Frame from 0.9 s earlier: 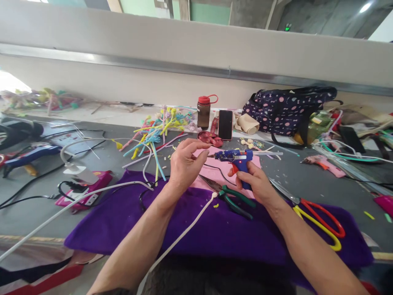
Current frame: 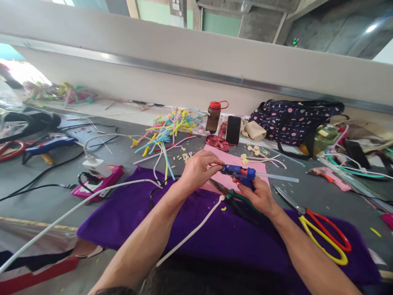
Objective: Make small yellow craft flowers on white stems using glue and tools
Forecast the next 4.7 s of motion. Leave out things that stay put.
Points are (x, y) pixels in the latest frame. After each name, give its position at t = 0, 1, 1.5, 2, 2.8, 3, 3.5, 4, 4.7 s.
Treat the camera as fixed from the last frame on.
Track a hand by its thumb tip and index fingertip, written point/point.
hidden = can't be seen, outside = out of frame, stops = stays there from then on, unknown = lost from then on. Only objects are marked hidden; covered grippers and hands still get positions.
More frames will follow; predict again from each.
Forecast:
blue hot glue gun: (243, 174) (250, 163) (243, 168) (240, 171) (248, 164) (248, 163) (257, 152) (248, 155) (207, 143)
left hand: (220, 166)/(224, 165) (223, 165)/(227, 169) (227, 168)/(228, 165) (224, 168)/(224, 169) (227, 173)/(226, 177) (228, 179)/(232, 179) (226, 163)/(220, 169) (232, 170)/(234, 168) (217, 153)/(219, 156)
right hand: (239, 186)/(237, 177) (247, 174)/(243, 172) (239, 179)/(237, 176) (236, 182)/(233, 176) (246, 173)/(240, 172) (250, 166)/(241, 171) (260, 156)/(255, 169) (250, 156)/(240, 170) (220, 154)/(205, 166)

